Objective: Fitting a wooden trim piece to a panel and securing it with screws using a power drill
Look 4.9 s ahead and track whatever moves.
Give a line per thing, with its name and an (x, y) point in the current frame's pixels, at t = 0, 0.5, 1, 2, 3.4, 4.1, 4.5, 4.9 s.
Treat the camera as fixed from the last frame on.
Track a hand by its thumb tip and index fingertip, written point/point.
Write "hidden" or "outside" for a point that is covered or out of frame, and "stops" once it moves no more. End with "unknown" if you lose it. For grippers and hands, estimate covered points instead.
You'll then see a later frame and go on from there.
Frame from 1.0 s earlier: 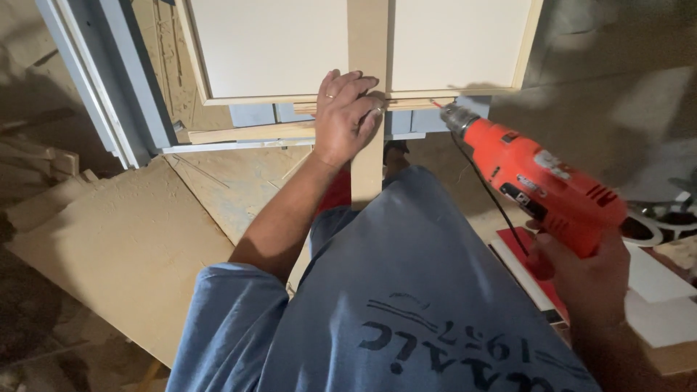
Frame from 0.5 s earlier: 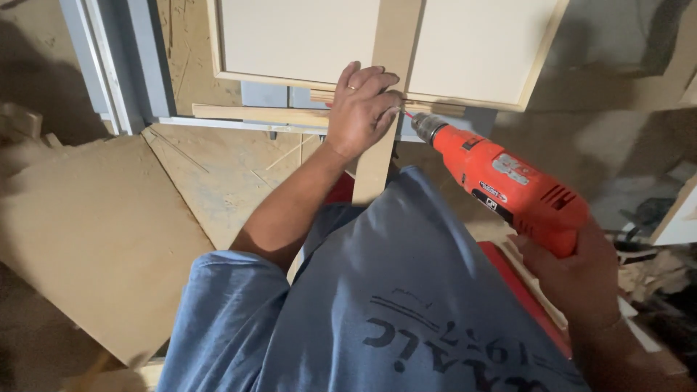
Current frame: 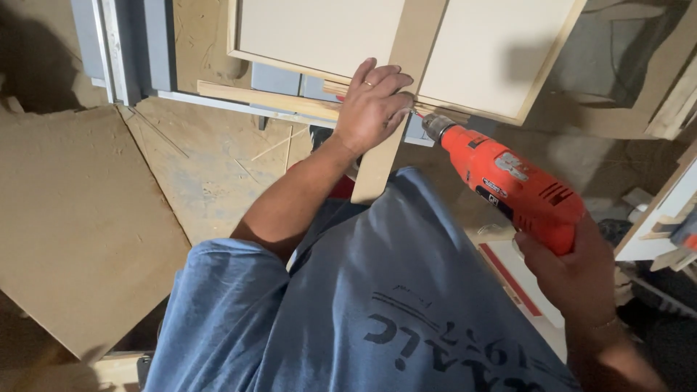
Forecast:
orange power drill: (510, 182) (507, 171) (515, 157) (512, 155) (508, 154) (497, 160) stops
left hand: (404, 107)/(409, 104) (405, 107)/(412, 99) (412, 108)/(409, 106) (413, 112)/(412, 104) (412, 111)/(411, 105) (411, 111)/(410, 103) (409, 124)/(417, 68) (411, 119)/(408, 76)
right hand: (524, 238)/(548, 202) (534, 231)/(554, 185) (548, 215)/(557, 168) (549, 211)/(547, 159) (549, 210)/(552, 157) (529, 210)/(538, 148) (538, 208)/(537, 149) (535, 203)/(532, 151)

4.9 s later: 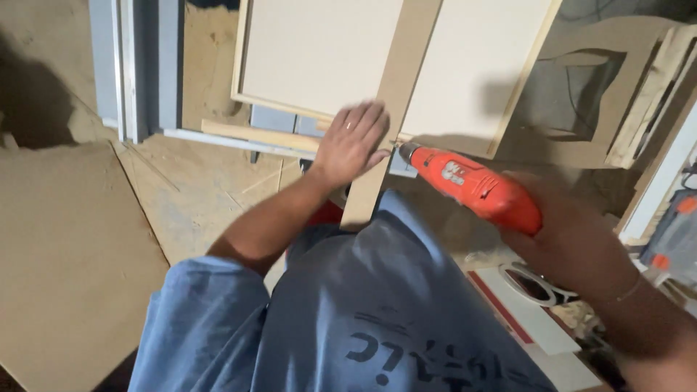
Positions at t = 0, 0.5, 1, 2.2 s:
left hand: (391, 152)/(387, 115) (362, 175)/(348, 178) (365, 185)/(362, 183) (365, 189)/(362, 187)
right hand: (501, 224)/(495, 179) (507, 232)/(502, 177) (504, 234)/(503, 180) (511, 236)/(507, 183)

